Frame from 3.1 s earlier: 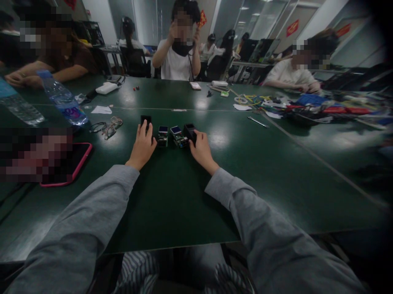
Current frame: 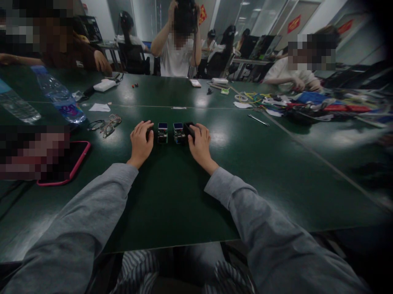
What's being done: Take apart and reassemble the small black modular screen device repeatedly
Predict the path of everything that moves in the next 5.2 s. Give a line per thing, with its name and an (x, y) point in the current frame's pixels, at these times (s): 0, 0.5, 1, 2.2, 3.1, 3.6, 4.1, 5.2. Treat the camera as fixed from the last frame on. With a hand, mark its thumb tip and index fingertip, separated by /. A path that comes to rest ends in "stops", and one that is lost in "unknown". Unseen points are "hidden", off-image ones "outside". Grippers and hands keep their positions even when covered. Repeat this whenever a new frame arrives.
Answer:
black plastic device shell: (189, 131) (190, 131) (194, 129) (195, 131) (193, 132) (274, 176) hidden (329, 196)
left hand: (151, 132)/(154, 125) (149, 131)/(152, 127) (132, 131)/(134, 127) stops
right hand: (190, 137)/(189, 127) (193, 139)/(191, 130) (198, 133)/(196, 126) (198, 131)/(201, 127) (192, 136)/(199, 127) (279, 188)/(280, 170) (289, 173)/(300, 152) (185, 133)/(184, 129)

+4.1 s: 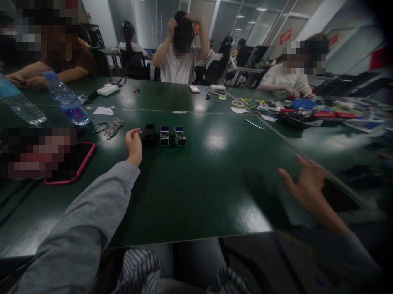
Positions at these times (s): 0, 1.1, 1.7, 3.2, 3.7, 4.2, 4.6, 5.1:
black plastic device shell: hidden (316, 192) (316, 192) (316, 192) (316, 192) (281, 170) (186, 135) (185, 133)
green circuit board with screen: (179, 136) (185, 133) (184, 133) hidden hidden (285, 165) (188, 131) (186, 129)
left hand: (137, 134)/(139, 130) (138, 133)/(140, 129) (137, 133)/(140, 129) (138, 133)/(140, 130) (138, 133)/(140, 130) (138, 133)/(140, 130) (143, 134)/(145, 131) (150, 134)/(148, 131)
right hand: (281, 173)/(291, 153) (186, 136)/(185, 132) (187, 134)/(188, 132) unknown

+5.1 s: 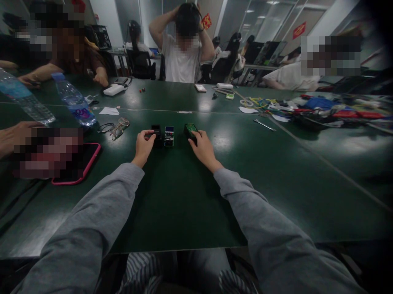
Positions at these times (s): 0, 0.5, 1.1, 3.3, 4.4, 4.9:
black plastic device shell: (157, 136) (163, 136) (165, 137) (164, 140) (179, 156) (176, 152)
green circuit board with screen: (169, 136) (169, 136) (175, 134) hidden (332, 189) (332, 189)
left hand: (154, 135)/(153, 132) (161, 137)/(160, 133) (159, 136)/(161, 134) (165, 141)/(159, 128) (166, 140)/(167, 139) (166, 141)/(167, 140)
right hand: (191, 140)/(192, 132) (191, 139)/(192, 132) (170, 154)/(167, 141) (275, 170)/(278, 147) (184, 169)/(178, 154) unknown

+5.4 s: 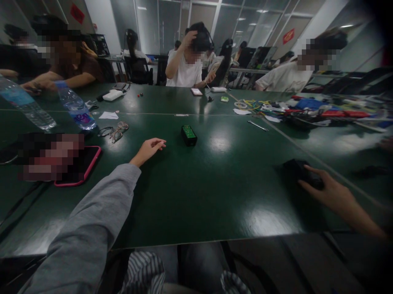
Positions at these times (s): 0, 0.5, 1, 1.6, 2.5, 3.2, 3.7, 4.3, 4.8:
black plastic device shell: (171, 149) (168, 145) (156, 128) (158, 132) (160, 138) stops
black plastic device shell: (189, 137) (189, 137) (187, 136) (186, 135) (186, 135) (178, 140) (176, 140) stops
green circuit board with screen: (189, 131) (189, 131) (188, 131) (187, 131) (187, 131) (179, 134) (176, 135) (174, 137) (173, 136)
left hand: (164, 143)/(166, 142) (152, 132)/(154, 130) (164, 140)/(161, 126) (163, 136)/(163, 137) (164, 137)/(160, 143) (162, 139)/(158, 129) (162, 138)/(159, 129) (159, 135)/(159, 129) (158, 135)/(157, 128)

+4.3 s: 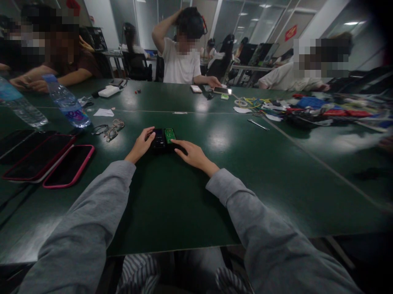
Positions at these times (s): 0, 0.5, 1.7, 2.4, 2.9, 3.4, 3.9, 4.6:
black plastic device shell: (159, 139) (157, 138) (156, 139) (156, 139) (156, 139) (156, 139) (152, 138) (145, 135)
black plastic device shell: (171, 140) (170, 139) (173, 141) (172, 142) (173, 141) (182, 139) (178, 140) (177, 144)
green circuit board with screen: (170, 136) (169, 135) (173, 136) (172, 138) (173, 137) (182, 134) (178, 135) (177, 140)
left hand: (155, 134)/(154, 128) (154, 134)/(153, 126) (158, 137)/(154, 128) (158, 137)/(153, 128) (158, 136)/(153, 128) (156, 134)/(152, 127) (154, 133)/(159, 124) (175, 143)/(172, 131)
right hand: (176, 150)/(172, 140) (175, 150)/(172, 135) (176, 149)/(176, 136) (177, 151)/(173, 138) (176, 150)/(175, 138) (183, 145)/(187, 132) (181, 148)/(183, 134) (180, 150)/(178, 136)

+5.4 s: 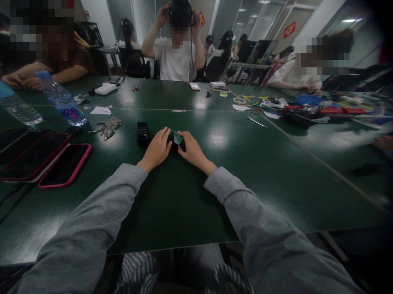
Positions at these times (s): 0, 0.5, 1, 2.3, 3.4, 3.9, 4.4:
black plastic device shell: (142, 133) (142, 133) (142, 133) (142, 133) (143, 131) (149, 127) (138, 131)
black plastic device shell: (176, 141) (175, 141) (175, 138) (172, 135) (195, 132) stops
left hand: (172, 142)/(173, 130) (166, 140)/(171, 134) (166, 141)/(172, 137) (164, 143)/(167, 150) (149, 131)/(138, 121) (153, 136)/(149, 119) (143, 131)/(139, 125)

